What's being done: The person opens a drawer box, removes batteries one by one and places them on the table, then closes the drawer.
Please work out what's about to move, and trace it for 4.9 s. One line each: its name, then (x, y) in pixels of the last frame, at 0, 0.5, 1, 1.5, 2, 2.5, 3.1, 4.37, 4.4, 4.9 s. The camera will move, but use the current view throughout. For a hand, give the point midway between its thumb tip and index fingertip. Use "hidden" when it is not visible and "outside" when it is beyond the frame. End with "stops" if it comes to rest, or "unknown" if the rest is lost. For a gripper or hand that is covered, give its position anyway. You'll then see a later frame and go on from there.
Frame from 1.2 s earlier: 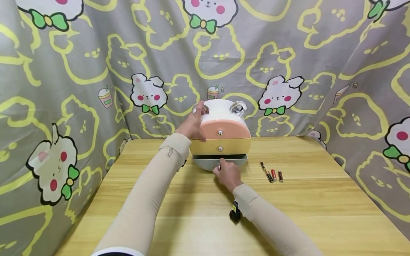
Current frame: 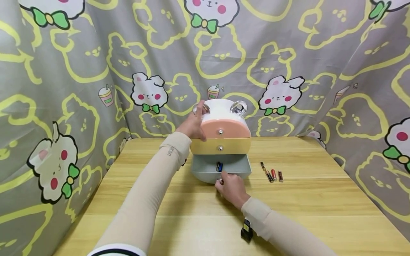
blue battery: (220, 167) (220, 167) (220, 167) (220, 167) (220, 167) hidden hidden (217, 175) stops
right hand: (221, 183) (222, 189) (223, 193) (221, 193) (221, 181) (215, 176) (216, 175) stops

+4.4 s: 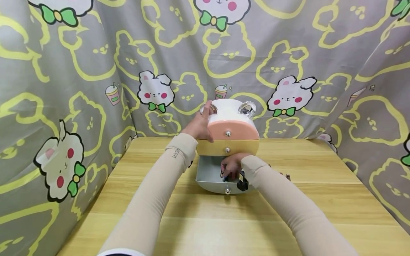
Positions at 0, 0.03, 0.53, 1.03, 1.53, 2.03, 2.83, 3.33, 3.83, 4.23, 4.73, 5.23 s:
blue battery: (226, 179) (226, 179) (227, 179) (228, 178) (229, 178) (230, 177) (235, 176) (237, 174) (238, 173) (244, 173) (248, 171) (252, 170)
right hand: (224, 177) (224, 177) (225, 178) (225, 178) (228, 177) (227, 174) (232, 173) (232, 172) (232, 172) (237, 171) (241, 169) (245, 167)

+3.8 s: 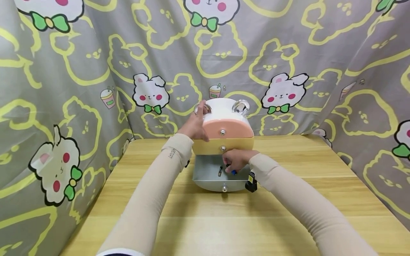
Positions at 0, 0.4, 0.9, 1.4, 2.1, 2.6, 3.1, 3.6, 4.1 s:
blue battery: (233, 171) (239, 170) (243, 169) (247, 167) (252, 164) (256, 164) (262, 166) (267, 166) (270, 164)
right hand: (227, 170) (232, 169) (237, 167) (240, 165) (246, 162) (250, 161) (256, 163) (262, 162) (266, 160)

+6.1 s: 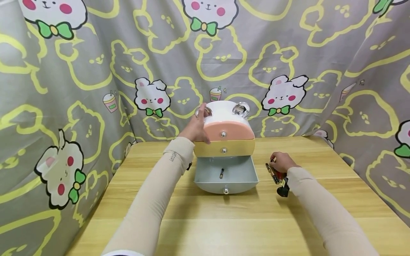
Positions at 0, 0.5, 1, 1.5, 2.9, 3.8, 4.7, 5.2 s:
right hand: (272, 164) (273, 166) (273, 164) (270, 158) (248, 160) (232, 170) (222, 176) (226, 180)

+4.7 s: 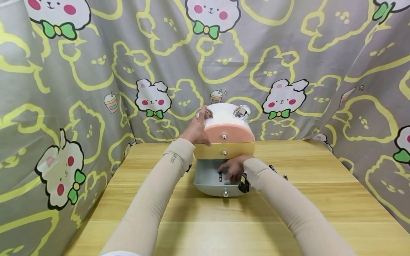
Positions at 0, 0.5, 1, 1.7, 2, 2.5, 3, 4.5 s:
right hand: (222, 178) (226, 182) (227, 184) (226, 184) (226, 184) (227, 182) (229, 180) (238, 179)

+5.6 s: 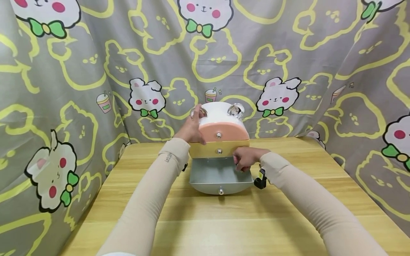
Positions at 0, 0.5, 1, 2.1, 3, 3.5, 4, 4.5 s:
right hand: (239, 168) (243, 167) (246, 166) (257, 166) (264, 165) (267, 164) (269, 165) (271, 164)

